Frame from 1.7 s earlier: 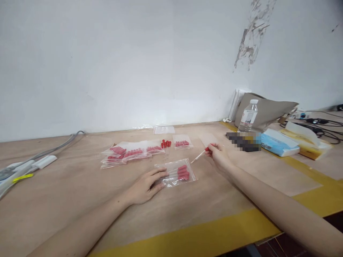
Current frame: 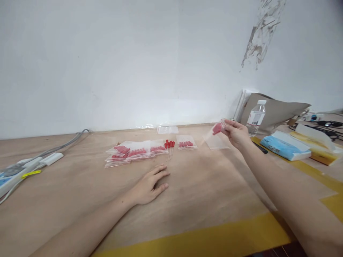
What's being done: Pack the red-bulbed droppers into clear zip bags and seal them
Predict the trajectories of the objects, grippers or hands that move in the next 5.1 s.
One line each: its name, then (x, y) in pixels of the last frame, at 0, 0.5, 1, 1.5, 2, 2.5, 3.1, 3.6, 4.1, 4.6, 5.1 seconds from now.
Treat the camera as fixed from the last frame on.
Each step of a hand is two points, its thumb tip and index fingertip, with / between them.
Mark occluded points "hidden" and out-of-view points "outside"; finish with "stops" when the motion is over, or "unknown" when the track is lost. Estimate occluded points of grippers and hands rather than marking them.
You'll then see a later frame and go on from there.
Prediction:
clear zip bag of droppers: (214, 133) (200, 141) stops
clear zip bag: (218, 143) (214, 141) (212, 131) (175, 177) (173, 176) (173, 176) (173, 176) (173, 174) (174, 176) stops
red-bulbed dropper: hidden hidden hidden hidden (172, 147) (196, 157) (184, 169) (183, 169) (177, 180) stops
red-bulbed dropper: hidden hidden hidden hidden hidden hidden hidden hidden hidden (171, 148) (189, 145)
left hand: (167, 185)/(171, 174) (167, 185)/(171, 174) (166, 184)/(170, 171) (162, 178)/(167, 170) (162, 187)/(169, 176) unknown
right hand: (224, 125)/(226, 121) (214, 145)/(215, 145) (218, 132)/(220, 132) (175, 167)/(175, 163) (172, 142)/(174, 143) (201, 146)/(204, 147) (191, 171)/(193, 166) (189, 170)/(191, 166) (189, 173)/(188, 178) (173, 142)/(174, 142) (194, 136)/(194, 133)

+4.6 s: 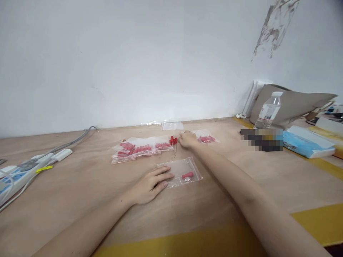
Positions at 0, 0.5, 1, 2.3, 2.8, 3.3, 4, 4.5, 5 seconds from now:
red-bulbed dropper: (176, 144) (195, 142) (194, 162) (182, 174) (182, 174) hidden hidden hidden hidden
red-bulbed dropper: hidden hidden hidden (177, 141) (201, 155) (186, 168) (181, 171) stops
red-bulbed dropper: hidden hidden hidden hidden (179, 145) (179, 145) (177, 145) (206, 154) (206, 153)
left hand: (166, 183)/(174, 175) (166, 182)/(175, 176) (166, 182)/(173, 169) (167, 184)/(175, 174) (167, 183)/(174, 173) (167, 183)/(174, 168) (167, 184)/(174, 173) stops
right hand: (178, 138)/(179, 138) (200, 132)/(200, 129) (202, 153)/(205, 151) (177, 132)/(177, 134) (206, 147)/(209, 149) (192, 167)/(190, 165) (180, 137)/(182, 141) (212, 140)/(215, 144) (213, 141)/(216, 145)

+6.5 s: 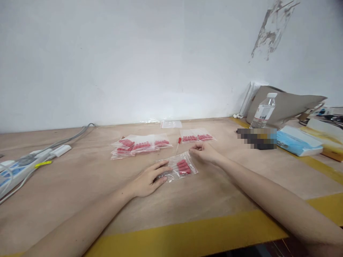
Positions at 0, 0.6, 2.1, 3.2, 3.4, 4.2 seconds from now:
clear zip bag: (179, 166) (179, 166) (178, 166) (193, 164) (186, 164) (182, 157)
red-bulbed dropper: (178, 143) (178, 145) (179, 159) hidden hidden hidden
left hand: (165, 177)/(173, 168) (165, 179)/(172, 166) (165, 178)/(172, 165) (175, 154)/(175, 147) (171, 154)/(170, 151) (182, 170)/(184, 157)
right hand: (189, 151)/(189, 154) (176, 138)/(177, 137) (187, 159)/(184, 157) (200, 161)/(205, 162) (192, 162)/(194, 160) (196, 164)/(188, 161)

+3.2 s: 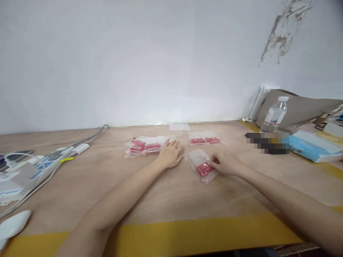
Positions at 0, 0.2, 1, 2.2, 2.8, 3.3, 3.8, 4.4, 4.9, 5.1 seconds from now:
clear zip bag of droppers: (197, 138) (197, 138) (197, 138) (197, 138) (197, 138) (197, 138) (197, 138) (198, 137) (191, 151) (191, 150)
clear zip bag: (201, 165) (194, 164) (192, 156) (195, 150) (196, 146) (199, 147) (202, 151) (240, 129) (234, 134) (234, 134)
left hand: (183, 155)/(183, 148) (180, 155)/(178, 152) (190, 170)/(193, 158) (181, 158)/(179, 162) (195, 158)/(194, 159) (191, 159)/(190, 160) (183, 164)/(184, 165) (202, 149)/(201, 140) (191, 165)/(195, 155) (188, 163)/(191, 157)
right hand: (208, 162)/(213, 163) (200, 162)/(202, 161) (204, 165)/(196, 161) (201, 158)/(199, 159) (198, 158)/(197, 159) (200, 157)/(200, 159) (199, 166)/(196, 160) (243, 131)/(240, 130) (208, 159)/(204, 150) (200, 160)/(197, 156)

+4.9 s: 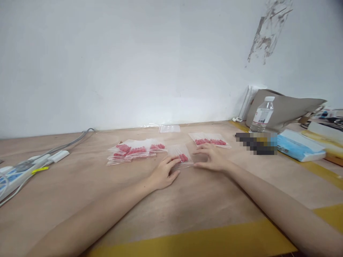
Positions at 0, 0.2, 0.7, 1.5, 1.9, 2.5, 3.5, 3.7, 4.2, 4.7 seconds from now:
clear zip bag of droppers: (201, 139) (201, 139) (201, 139) (201, 139) (201, 139) (201, 139) (181, 150) (181, 150) (181, 149) (181, 146)
clear zip bag of droppers: (180, 156) (179, 155) (178, 154) (179, 152) (179, 155) (197, 143) (215, 139) stops
left hand: (179, 171)/(183, 160) (176, 168)/(179, 162) (180, 166)/(179, 161) (183, 160)/(181, 162) (172, 161)/(169, 165) (170, 152)/(171, 144) (178, 160)/(180, 157) (181, 163)/(181, 158) (181, 161)/(181, 154) (186, 158)/(187, 157)
right hand: (197, 164)/(193, 154) (189, 165)/(186, 161) (191, 160)/(188, 162) (192, 159)/(191, 160) (192, 159)/(193, 162) (204, 146)/(196, 143) (193, 160)/(189, 159) (194, 155)/(190, 157) stops

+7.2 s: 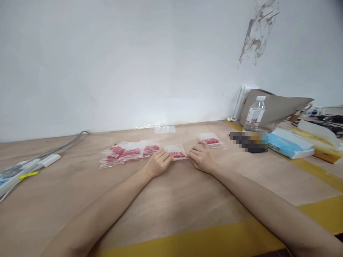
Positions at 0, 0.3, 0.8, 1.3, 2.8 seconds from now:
clear zip bag of droppers: (176, 151) (177, 151) (180, 150) (179, 151) (194, 143)
clear zip bag of droppers: (152, 147) (152, 147) (152, 147) (152, 147) (160, 147)
left hand: (174, 158)/(169, 162) (174, 158)/(170, 161) (172, 157)/(174, 157) (174, 158)/(176, 158) (164, 152)/(167, 150)
right hand: (188, 155)/(189, 158) (191, 155)/(192, 158) (191, 156)/(192, 157) (182, 158)/(183, 160) (196, 152)/(194, 151)

